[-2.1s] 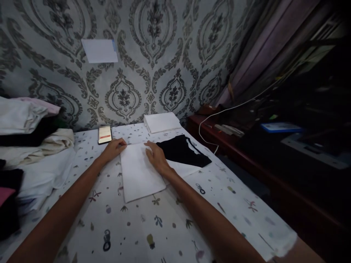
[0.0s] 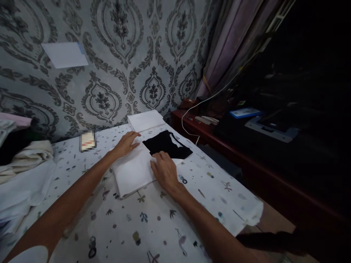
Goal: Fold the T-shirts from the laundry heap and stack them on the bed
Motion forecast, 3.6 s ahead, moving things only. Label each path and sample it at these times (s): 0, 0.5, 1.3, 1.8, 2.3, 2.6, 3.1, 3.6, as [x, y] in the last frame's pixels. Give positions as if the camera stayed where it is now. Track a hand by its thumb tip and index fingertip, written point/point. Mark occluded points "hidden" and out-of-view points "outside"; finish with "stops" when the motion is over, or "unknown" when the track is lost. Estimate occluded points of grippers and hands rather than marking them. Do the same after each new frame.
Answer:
black and white T-shirt: [150, 157] [150, 157] [145, 159] [146, 158] [146, 158] [145, 158] [144, 157] [125, 178]
left hand: [139, 144]/[142, 139] [133, 147]/[135, 141] [128, 168]/[132, 161] [113, 149]/[113, 149] [114, 148]/[113, 149] [114, 149]/[113, 150] [120, 154]/[116, 160] [96, 192]/[97, 187]
right hand: [151, 161]/[150, 159] [135, 160]/[137, 151] [115, 208]/[118, 200] [122, 201]/[117, 194] [127, 191]/[124, 193] [125, 192]/[123, 194] [121, 189]/[118, 191] [91, 229]/[86, 230]

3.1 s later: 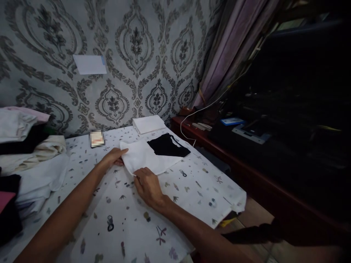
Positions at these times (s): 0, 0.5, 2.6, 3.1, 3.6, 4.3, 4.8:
black and white T-shirt: [152, 153] [139, 167] [163, 164] [158, 162] [157, 162] [158, 160] [152, 164]
left hand: [130, 150]/[126, 156] [115, 178]/[113, 175] [158, 147]/[153, 147] [159, 159]/[154, 149] [162, 164]/[158, 154] [160, 184]/[162, 183] [149, 141]/[149, 141]
right hand: [135, 177]/[132, 179] [115, 204]/[111, 205] unknown

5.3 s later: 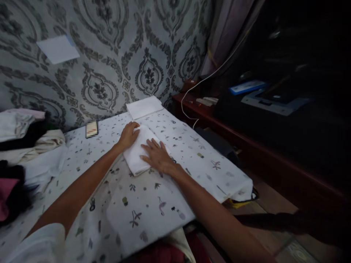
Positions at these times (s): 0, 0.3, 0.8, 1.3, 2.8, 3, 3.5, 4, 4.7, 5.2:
black and white T-shirt: [141, 149] [137, 148] [140, 157] [141, 154] [128, 161] [129, 154] [143, 103] [145, 108] stops
left hand: [138, 133]/[140, 131] [138, 174]/[138, 174] [139, 150]/[138, 142] [128, 138]/[126, 133] [111, 167]/[111, 160] [115, 158]/[113, 149] [133, 107]/[130, 102] [134, 114]/[129, 109] [140, 123]/[134, 118] [127, 156]/[125, 146]
right hand: [139, 158]/[141, 146] [141, 174]/[140, 153] [137, 142]/[134, 139] [135, 139]/[137, 132] [139, 143]/[142, 139] [143, 135]/[142, 134] [155, 100]/[156, 100] [158, 106]/[159, 103] [148, 115]/[149, 108] [127, 147]/[127, 141]

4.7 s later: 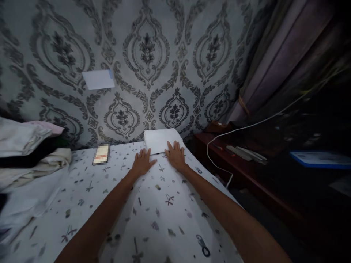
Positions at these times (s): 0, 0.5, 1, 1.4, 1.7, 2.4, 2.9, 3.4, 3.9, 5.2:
pink smiley-print T-shirt: outside outside outside outside outside [87, 220] [89, 228] [123, 203] [132, 241] [134, 221]
left hand: [155, 160]/[149, 150] [133, 210]/[133, 190] [4, 242]/[25, 209] outside unknown
right hand: [166, 151]/[169, 142] [135, 192]/[136, 180] outside/[71, 238] outside/[66, 249] outside/[48, 243] outside/[79, 236] [20, 262]/outside unknown

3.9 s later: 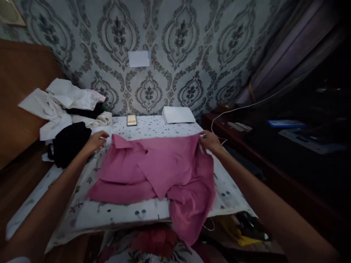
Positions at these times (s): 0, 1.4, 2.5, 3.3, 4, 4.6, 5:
pink smiley-print T-shirt: [159, 169] [155, 163] [154, 164] hidden hidden [151, 167] [154, 167]
left hand: [109, 139]/[109, 137] [116, 123]/[114, 124] [106, 179]/[106, 168] unknown

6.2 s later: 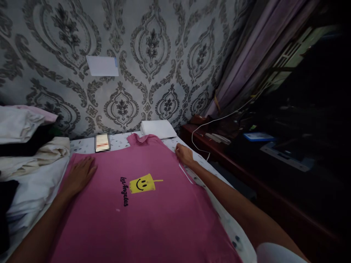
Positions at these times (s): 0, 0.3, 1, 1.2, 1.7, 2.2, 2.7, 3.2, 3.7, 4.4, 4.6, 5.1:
pink smiley-print T-shirt: [137, 203] [137, 201] [136, 201] [136, 204] [136, 225] [139, 233] [131, 231] [135, 236] [136, 241] [134, 240] [133, 235] [141, 226]
left hand: [95, 166]/[94, 159] [95, 166]/[94, 159] [83, 155]/[85, 157] [80, 158]/[80, 161] [61, 202]/[70, 199] unknown
right hand: [175, 149]/[174, 149] [160, 148]/[158, 148] [151, 126]/[149, 127] [169, 132]/[170, 134] [196, 193]/[192, 195] [192, 191]/[185, 189] [163, 164]/[164, 155] [173, 208]/[169, 194] [189, 213]/[180, 211] [169, 188]/[169, 173] [172, 188]/[170, 173] [163, 165]/[164, 157]

